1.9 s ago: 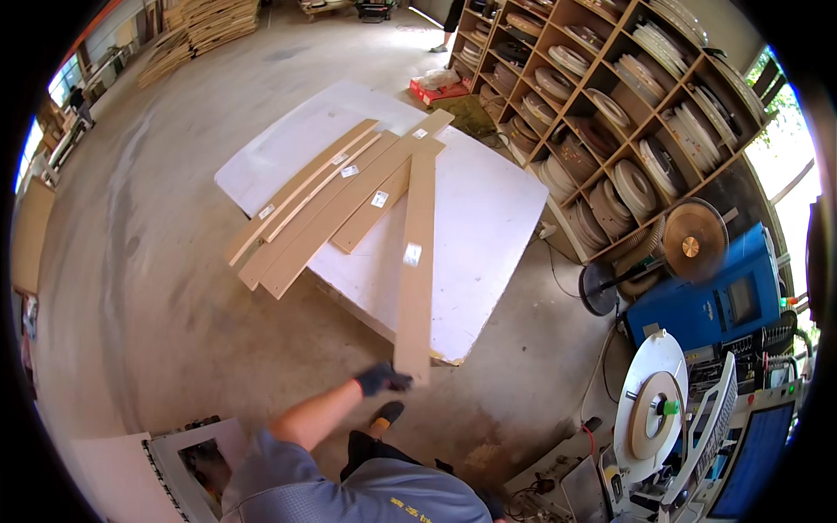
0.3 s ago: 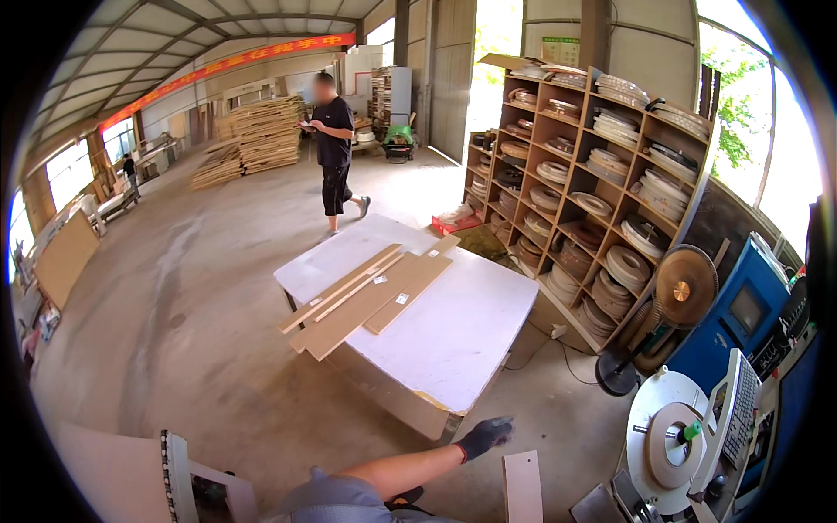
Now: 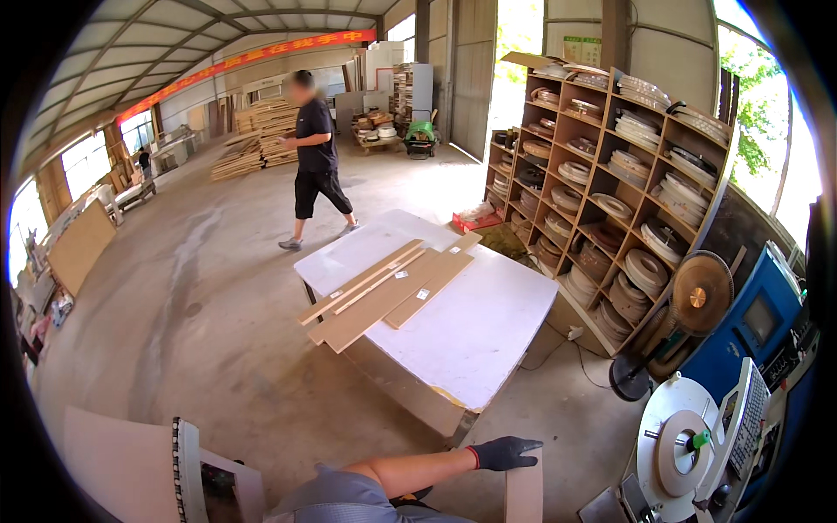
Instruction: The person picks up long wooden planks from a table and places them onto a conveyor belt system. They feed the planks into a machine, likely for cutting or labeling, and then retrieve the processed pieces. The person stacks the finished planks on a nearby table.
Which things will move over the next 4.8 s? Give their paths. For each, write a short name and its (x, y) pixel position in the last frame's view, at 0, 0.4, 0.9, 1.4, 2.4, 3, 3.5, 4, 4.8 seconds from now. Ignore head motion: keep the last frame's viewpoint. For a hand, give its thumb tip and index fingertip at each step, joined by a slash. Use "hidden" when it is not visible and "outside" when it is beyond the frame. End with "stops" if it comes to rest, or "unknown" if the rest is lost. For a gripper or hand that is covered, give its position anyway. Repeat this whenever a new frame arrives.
wide wooden plank with label: (524, 497) (545, 507) outside outside outside outside hidden hidden hidden
left hand: (533, 462)/(540, 443) (518, 483)/(519, 482) (544, 522)/outside (570, 445)/(582, 445) (428, 485)/(424, 481) (433, 487)/(430, 486) (442, 509)/(438, 506) (442, 503)/(440, 502) (326, 352)/(328, 354)

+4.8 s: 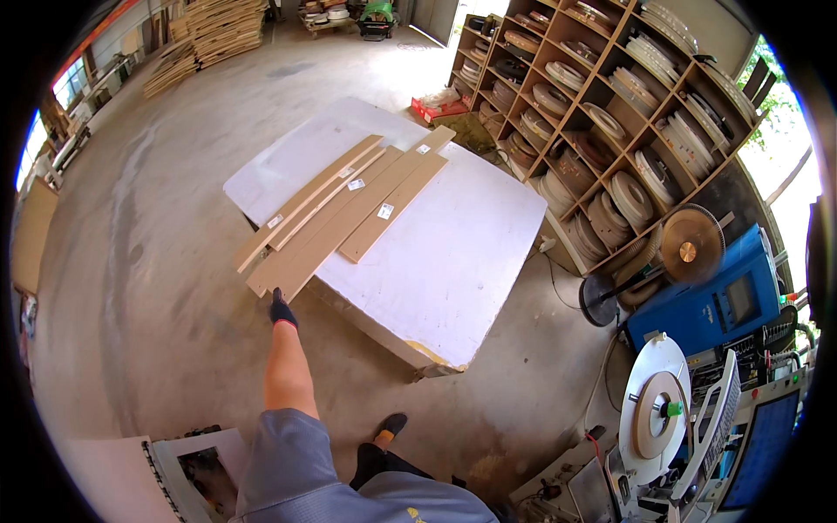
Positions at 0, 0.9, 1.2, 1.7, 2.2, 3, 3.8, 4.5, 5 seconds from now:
short wide wooden plank: (392, 207) (392, 207) (428, 228) (445, 252) (442, 302) (602, 473) outside outside outside
longest wide wooden plank: (356, 213) (397, 249) stops
left hand: (275, 288)/(278, 288) (404, 391)/(401, 396) (429, 298)/(416, 275) (429, 333)/(423, 304) (422, 375)/(411, 347) (519, 419)/(522, 416) (543, 459)/(547, 438) (484, 464)/(485, 460) (414, 445)/(411, 444)
right hand: (482, 486)/(504, 477) (472, 501)/(489, 496) (471, 519)/(486, 514) outside/(464, 522) (459, 522)/(462, 520) (514, 495)/(549, 482) outside/(527, 517) outside outside

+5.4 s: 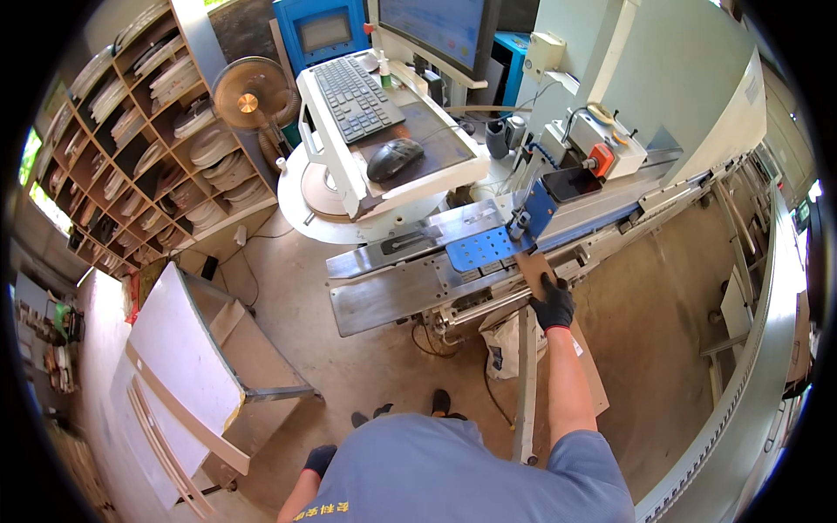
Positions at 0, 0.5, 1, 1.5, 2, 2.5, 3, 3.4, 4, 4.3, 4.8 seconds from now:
short wide wooden plank: (566, 329) (690, 316) (690, 316) (690, 316) (690, 316) (690, 316) (690, 316) (690, 316) (690, 316) (690, 316) hidden
longest wide wooden plank: (180, 413) (180, 413) (179, 411) (183, 403) (228, 411) (303, 420) (308, 434) (258, 441) (429, 423) (488, 399) (546, 330)
left hand: (338, 454)/(337, 456) (308, 442)/(308, 444) (264, 436)/(273, 436) (294, 413)/(300, 405) (243, 396)/(263, 382) (319, 385)/(341, 385) (300, 373)/(325, 366) (234, 339)/(241, 319) (343, 355)/(351, 333) (456, 338)/(460, 315) (503, 312)/(508, 305)
right hand: (531, 301)/(545, 274) (453, 346)/(469, 324) (338, 385)/(338, 360) (275, 390)/(276, 364) (362, 387)/(377, 381) (343, 417)/(335, 378) (375, 423)/(363, 383) (431, 430)/(422, 398) (483, 450)/(499, 420) (499, 437)/(524, 408) (529, 418)/(547, 387)

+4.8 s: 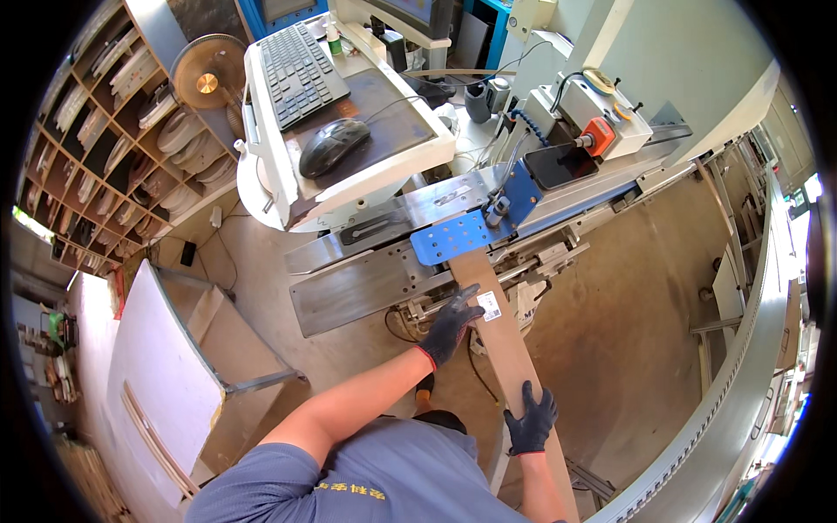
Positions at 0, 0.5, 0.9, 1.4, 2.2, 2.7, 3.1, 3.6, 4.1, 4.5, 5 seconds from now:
longest wide wooden plank: (515, 370) (578, 346) (595, 321) hidden hidden (712, 358) stops
long narrow wooden plank: (160, 445) (160, 445) (160, 445) (160, 445) (158, 463) (178, 420) (262, 431) (348, 428) (390, 463) (391, 478) (389, 470)
left hand: (478, 308)/(484, 299) (530, 278)/(531, 273) (496, 306)/(500, 301) (257, 445)/(261, 443) (224, 487)/(229, 487) (286, 445)/(286, 428) (215, 422)/(234, 410) (298, 376)/(320, 377) (255, 344)/(263, 329) (269, 366)/(269, 344) (262, 363)/(259, 340)
right hand: (508, 415)/(527, 384) (550, 388)/(571, 355) (563, 349)/(597, 328) (398, 388)/(405, 354) (347, 404)/(346, 382) (243, 418)/(256, 408) (281, 417)/(298, 409) (333, 428)/(324, 387) (390, 458)/(390, 429) (399, 459)/(385, 437) (399, 453)/(376, 434)

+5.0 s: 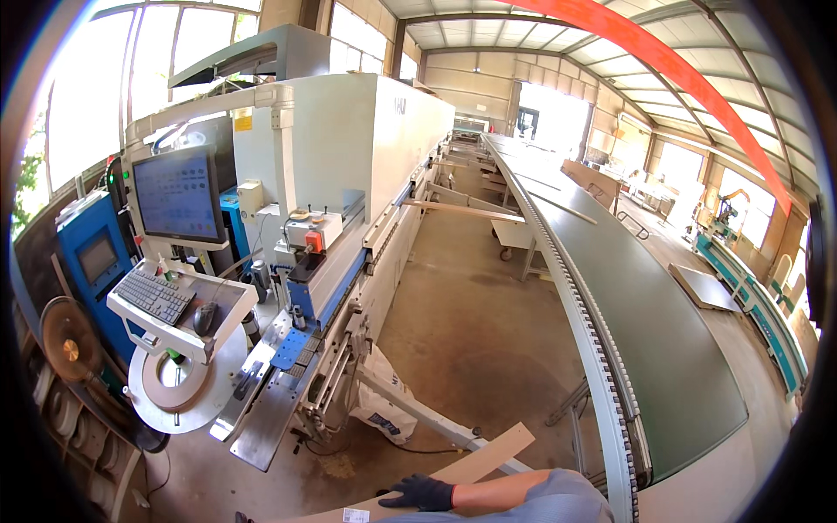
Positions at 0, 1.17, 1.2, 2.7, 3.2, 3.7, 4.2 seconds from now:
long narrow wooden plank: (405, 498) (369, 430) (371, 428) (409, 328) hidden hidden hidden
left hand: outside/(244, 514) (318, 413)/(307, 404) (322, 411)/(312, 403) (379, 401)/(379, 402) unknown
right hand: (412, 502)/(380, 503) (379, 453)/(367, 426) (383, 452)/(372, 425) (390, 362)/(384, 333) outside/(325, 514) outside outside

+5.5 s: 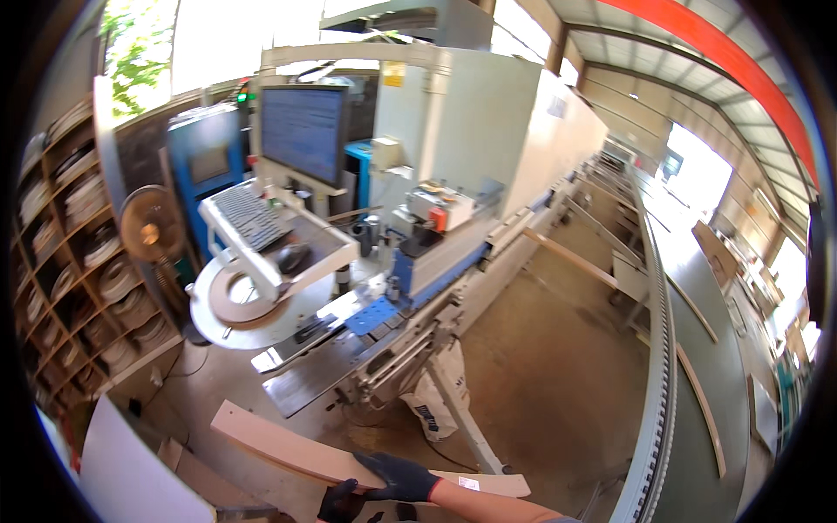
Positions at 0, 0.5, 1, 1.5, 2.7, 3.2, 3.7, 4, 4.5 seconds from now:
medium narrow wooden plank: (366, 471) (395, 424) (375, 401) (387, 359) (397, 253) stops
short narrow wooden plank: (320, 473) (293, 429) (279, 410) (283, 391) (313, 364) (352, 391) (376, 387) (388, 369) (403, 346)
left hand: (353, 491)/(353, 486) (280, 422)/(290, 414) (247, 402)/(261, 395) (260, 389)/(272, 377) (322, 386)/(323, 378) (283, 358)/(286, 338) (318, 396)/(323, 386) (362, 378)/(370, 369) (395, 366)/(396, 353)
right hand: (368, 495)/(361, 455) (390, 449)/(396, 414) (403, 432)/(402, 404) (413, 406)/(426, 378) (347, 406)/(348, 365) (407, 440)/(413, 404) (414, 446)/(424, 410) (417, 421)/(423, 389) (427, 408)/(431, 377)

